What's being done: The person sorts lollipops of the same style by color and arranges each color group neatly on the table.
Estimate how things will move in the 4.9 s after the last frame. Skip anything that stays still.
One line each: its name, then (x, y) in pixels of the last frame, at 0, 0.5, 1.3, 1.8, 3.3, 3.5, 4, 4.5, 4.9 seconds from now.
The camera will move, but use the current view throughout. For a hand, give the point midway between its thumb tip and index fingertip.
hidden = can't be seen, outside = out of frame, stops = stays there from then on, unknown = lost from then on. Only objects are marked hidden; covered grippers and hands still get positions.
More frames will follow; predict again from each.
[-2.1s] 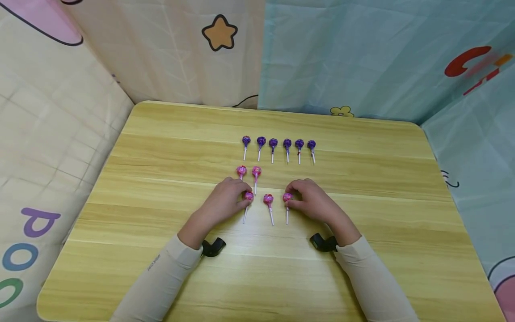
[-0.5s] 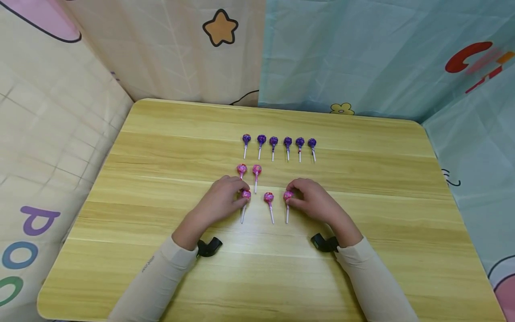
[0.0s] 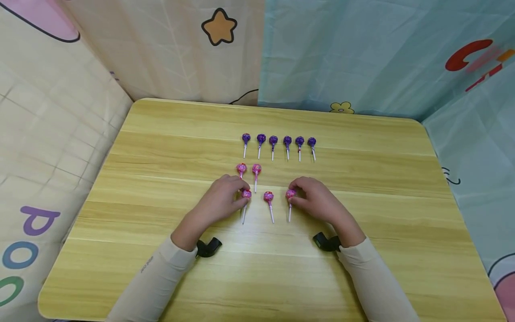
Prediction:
pink lollipop: (246, 199) (248, 197) (257, 193) (263, 186) (273, 168) stops
pink lollipop: (291, 199) (292, 197) (292, 188) (292, 183) (288, 171) stops
left hand: (247, 197) (248, 196) (257, 191) (264, 184) (273, 166) stops
right hand: (287, 196) (289, 195) (288, 185) (289, 180) (285, 169) stops

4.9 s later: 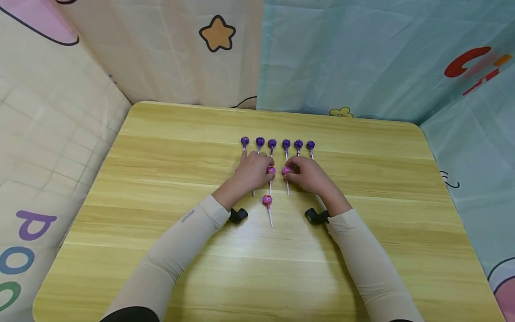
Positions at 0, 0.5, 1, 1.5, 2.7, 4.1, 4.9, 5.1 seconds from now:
left hand: (272, 170) (269, 170) (259, 170) (250, 172) (231, 180) (223, 182) stops
right hand: (284, 173) (287, 172) (286, 174) (280, 182) (267, 197) (261, 201) stops

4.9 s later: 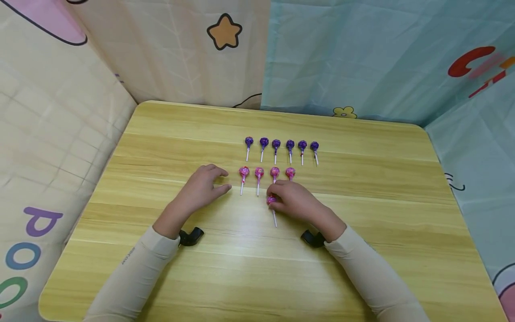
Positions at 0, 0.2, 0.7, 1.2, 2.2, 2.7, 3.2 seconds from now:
pink lollipop: (272, 206) (273, 205) (280, 203) (289, 198) (304, 185) (304, 180) (303, 178)
right hand: (267, 203) (268, 204) (275, 200) (284, 195) (300, 183) (300, 177) (299, 175)

